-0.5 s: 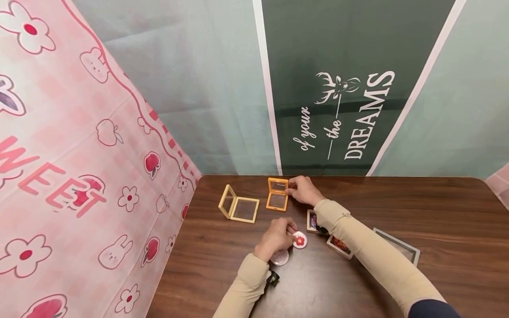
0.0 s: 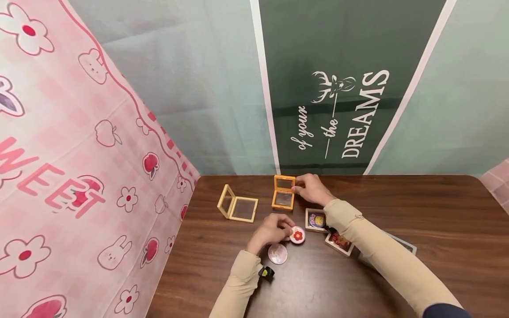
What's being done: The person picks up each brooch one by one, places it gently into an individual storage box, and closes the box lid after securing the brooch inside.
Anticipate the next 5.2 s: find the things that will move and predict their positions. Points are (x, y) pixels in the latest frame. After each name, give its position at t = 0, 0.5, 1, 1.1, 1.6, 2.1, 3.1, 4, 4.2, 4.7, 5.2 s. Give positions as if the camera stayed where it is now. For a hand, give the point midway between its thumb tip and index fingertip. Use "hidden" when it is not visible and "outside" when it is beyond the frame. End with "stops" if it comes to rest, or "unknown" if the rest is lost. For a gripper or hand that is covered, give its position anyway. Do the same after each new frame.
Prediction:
orange hinged display box: (284, 193) (294, 199) (302, 211) (304, 213) (312, 226) (315, 238) (315, 250) stops
round white brooch with red flower: (297, 235) (295, 236) (292, 238) (291, 237) (289, 235) (293, 238) (307, 249) (314, 256) stops
left hand: (298, 234) (297, 234) (294, 236) (293, 235) (291, 233) (295, 236) (309, 246) (314, 254) (314, 253) (316, 263) (316, 262)
right hand: (298, 191) (310, 196) (319, 208) (320, 211) (330, 225) (333, 235) (333, 248) (333, 241) stops

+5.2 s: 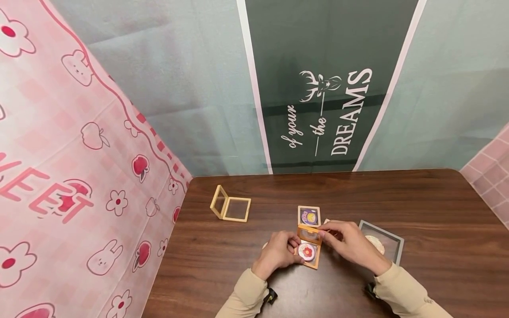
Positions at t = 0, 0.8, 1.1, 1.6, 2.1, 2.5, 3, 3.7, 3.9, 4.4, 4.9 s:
left hand: (308, 258) (306, 257) (306, 257) (307, 258) (306, 256) (306, 256) (306, 257) (290, 240) (278, 237) (245, 231) (224, 227)
right hand: (324, 236) (322, 245) (319, 256) (318, 269) (319, 271) (319, 272) (320, 272) (315, 265) (312, 261) (298, 255) (287, 254)

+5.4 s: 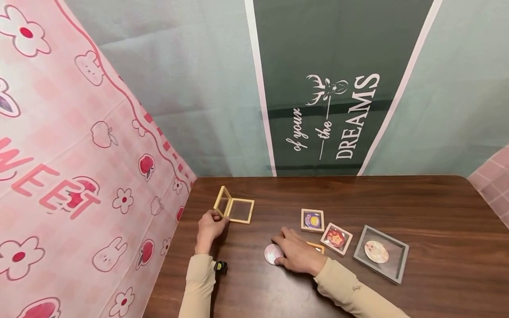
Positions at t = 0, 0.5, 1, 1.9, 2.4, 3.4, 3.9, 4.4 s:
yellow hinged display box: (234, 208) (234, 207) (236, 208) (250, 216) (258, 224) (266, 232) stops
round pale pink brooch: (274, 254) (273, 255) (276, 255) (276, 249) (276, 242) (271, 237) stops
left hand: (228, 219) (229, 218) (230, 218) (243, 221) (251, 225) (258, 231) (258, 231) (257, 227)
right hand: (279, 255) (279, 258) (280, 257) (282, 246) (284, 239) (281, 235) (281, 235) (285, 234)

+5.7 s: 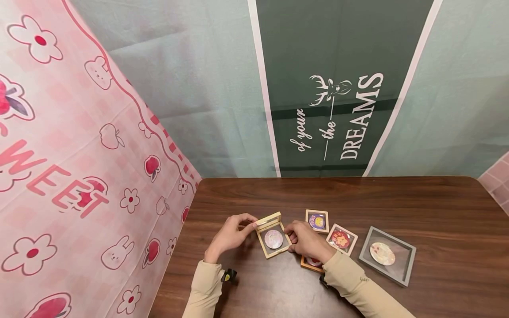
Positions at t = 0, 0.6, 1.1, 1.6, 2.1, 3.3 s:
left hand: (262, 226) (268, 243) (270, 250) (271, 254) (273, 258) (274, 259)

